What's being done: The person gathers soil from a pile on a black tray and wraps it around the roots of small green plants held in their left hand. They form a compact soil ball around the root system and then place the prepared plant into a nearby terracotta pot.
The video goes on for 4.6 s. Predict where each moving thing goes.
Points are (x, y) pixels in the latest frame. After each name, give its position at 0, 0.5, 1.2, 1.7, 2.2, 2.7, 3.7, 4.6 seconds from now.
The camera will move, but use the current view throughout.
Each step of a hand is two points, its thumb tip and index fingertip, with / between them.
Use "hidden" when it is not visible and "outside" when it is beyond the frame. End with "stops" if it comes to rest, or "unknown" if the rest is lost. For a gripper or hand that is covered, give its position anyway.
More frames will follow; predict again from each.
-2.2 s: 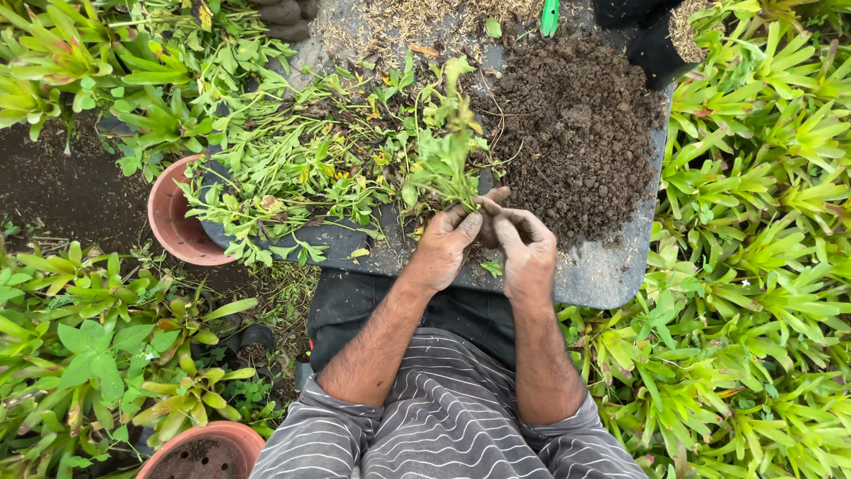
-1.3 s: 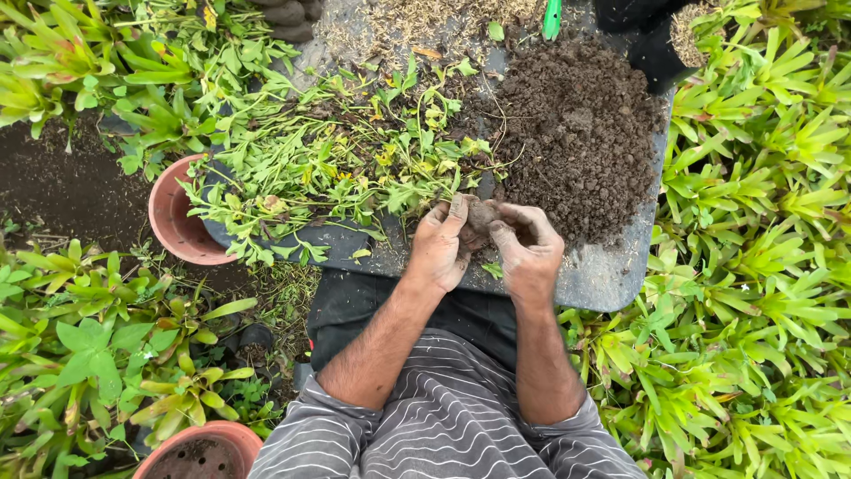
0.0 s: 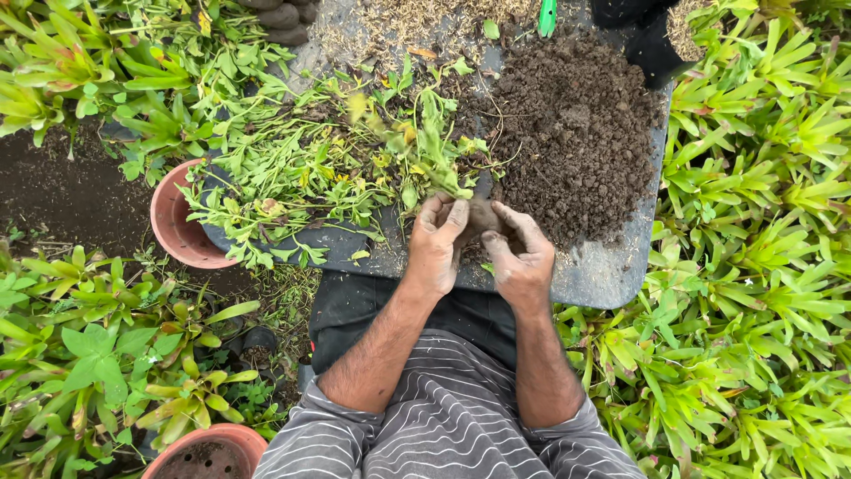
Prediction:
green cuttings with soil ball: (433, 165) (438, 154) (457, 154) (467, 158) (481, 164) (448, 168) (437, 195) (428, 176)
left hand: (469, 204)/(465, 196) (478, 207)/(466, 198) (471, 207)/(469, 199) (482, 216)/(472, 207) (481, 214)/(480, 201) (484, 219)/(476, 198) (466, 206)/(471, 210) (467, 205)/(465, 206)
right hand: (484, 231)/(497, 204) (477, 231)/(491, 203) (481, 226)/(485, 199) (483, 231)/(482, 210) (495, 230)/(498, 204) (485, 234)/(493, 206) (503, 234)/(501, 212) (489, 231)/(501, 206)

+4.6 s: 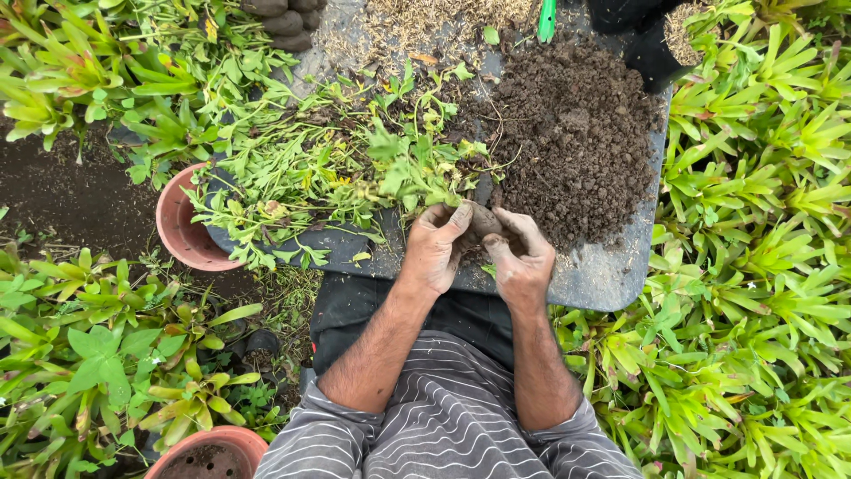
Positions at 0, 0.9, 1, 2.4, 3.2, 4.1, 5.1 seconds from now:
green cuttings with soil ball: (428, 178) (498, 156) (499, 149) hidden hidden hidden hidden
bunch of leafy green cuttings: hidden hidden hidden hidden hidden (288, 148) (227, 205)
left hand: (467, 207)/(464, 209) (474, 211)/(453, 199) (443, 206)/(422, 184) (285, 193)/(279, 185) (307, 240)/(304, 233) (294, 214)/(296, 198) (278, 219)/(286, 214)
right hand: (488, 233)/(500, 208) (473, 226)/(484, 198) (473, 200)/(478, 175) (430, 145)/(427, 123) (316, 144)/(305, 128) (307, 190)/(301, 193) (307, 131)/(296, 128)

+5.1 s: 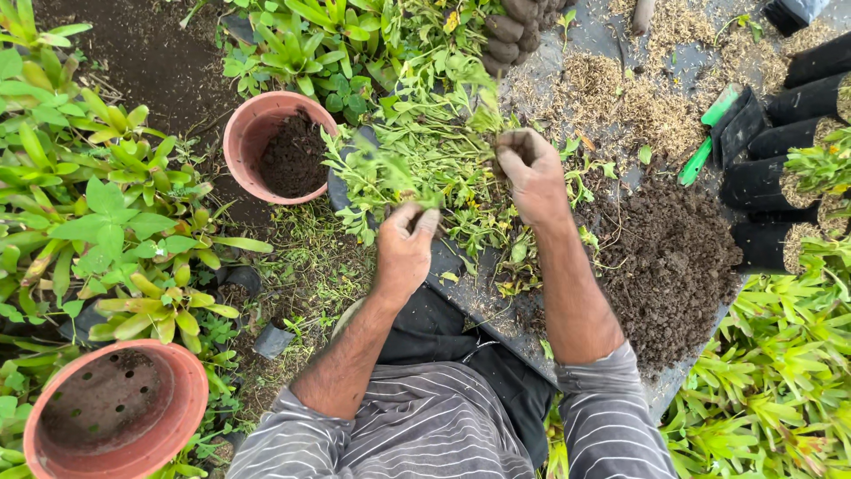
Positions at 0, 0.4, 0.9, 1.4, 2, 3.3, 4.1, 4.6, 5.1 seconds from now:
bunch of leafy green cuttings: (396, 176) (454, 176) (436, 180) (438, 180) (429, 190) (430, 199) (436, 185) (382, 166) (444, 176)
left hand: (433, 213)/(440, 212) (469, 218)/(468, 232) (462, 216)/(457, 207) (456, 212)/(455, 206) (462, 214)/(458, 210) (469, 220)/(469, 202) (455, 225)/(454, 219) (406, 203)/(403, 197) (464, 215)/(463, 208)
right hand: (503, 154)/(496, 147) (481, 206)/(480, 200) (470, 226)/(468, 212) (472, 228)/(471, 226) (477, 226)/(474, 211) (519, 246)/(516, 235) (468, 238)/(459, 230) (476, 158)/(470, 155) (489, 222)/(481, 217)

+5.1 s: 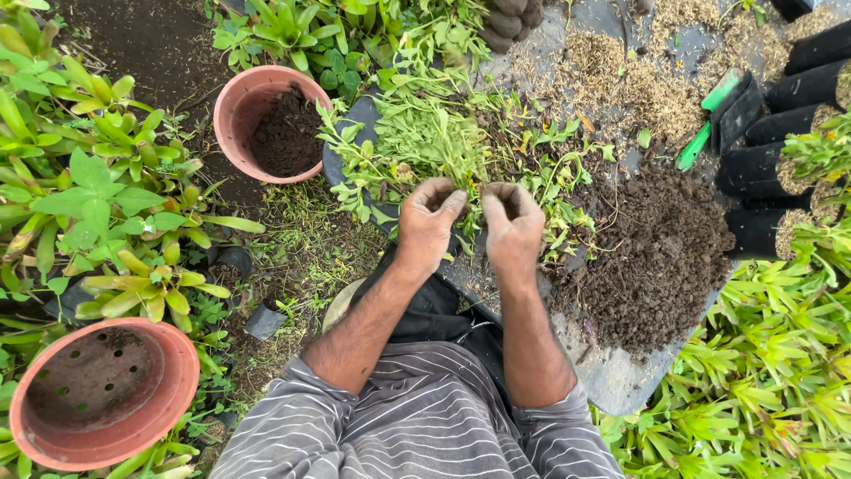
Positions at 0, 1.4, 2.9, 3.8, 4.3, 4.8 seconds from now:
bunch of leafy green cuttings: (444, 153) (409, 140) (406, 143) (477, 170) (488, 172) (512, 192)
left hand: (463, 194)/(462, 187) (432, 182)/(436, 177) (437, 185)/(437, 182) (495, 212)/(492, 210) (502, 212)/(499, 215) (524, 236)/(514, 232)
right hand: (489, 200)/(481, 194) (491, 168)/(486, 159) (526, 131)/(532, 127) (501, 244)/(496, 240) (538, 252)/(544, 229) (539, 249)/(535, 242)

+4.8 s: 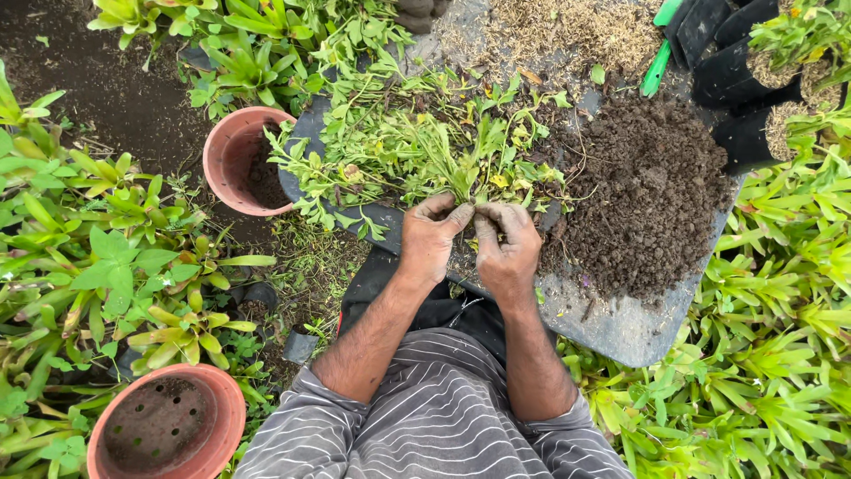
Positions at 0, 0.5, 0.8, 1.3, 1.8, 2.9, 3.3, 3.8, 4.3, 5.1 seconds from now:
bunch of leafy green cuttings: (449, 165) (444, 178) (435, 180) (438, 192) (434, 185) (439, 188) (457, 194) (443, 195) (439, 196) (466, 193)
clump of dark soil: hidden hidden hidden hidden hidden hidden (657, 228) (660, 235) (699, 226) (708, 214)
left hand: (480, 205)/(469, 204) (492, 213)/(483, 200) (481, 209)/(476, 196) (489, 223)/(487, 204) (472, 233)/(465, 210) (474, 210)/(465, 191) (488, 217)/(481, 193) (475, 219)/(465, 200) (473, 218)/(466, 205) (502, 218)/(492, 198)
right hand: (483, 214)/(477, 208) (483, 228)/(481, 221) (494, 228)/(490, 206) (492, 234)/(496, 225) (519, 231)/(524, 205) (675, 207)/(682, 191) (640, 228)/(648, 220) (634, 244)/(664, 209) (672, 220)/(691, 215) (679, 207)/(691, 194)

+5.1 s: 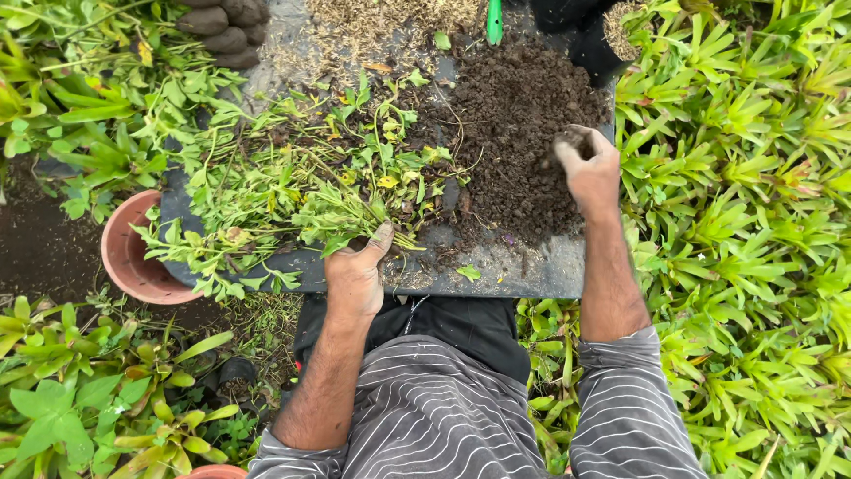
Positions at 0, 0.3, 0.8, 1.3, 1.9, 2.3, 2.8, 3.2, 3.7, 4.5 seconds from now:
clump of dark soil: (577, 146) (571, 149) (580, 155) (559, 160) (574, 164) (561, 156) (561, 170) (566, 161) (569, 156) (563, 161)
right hand: (550, 149)/(557, 133) (575, 130)/(576, 128) (610, 128)/(582, 135) (553, 139)/(556, 134) (600, 139)/(580, 133) (568, 142)/(569, 128) (586, 141)/(572, 145) (552, 155)/(553, 148) (551, 147)/(555, 140) (539, 156)/(541, 151)

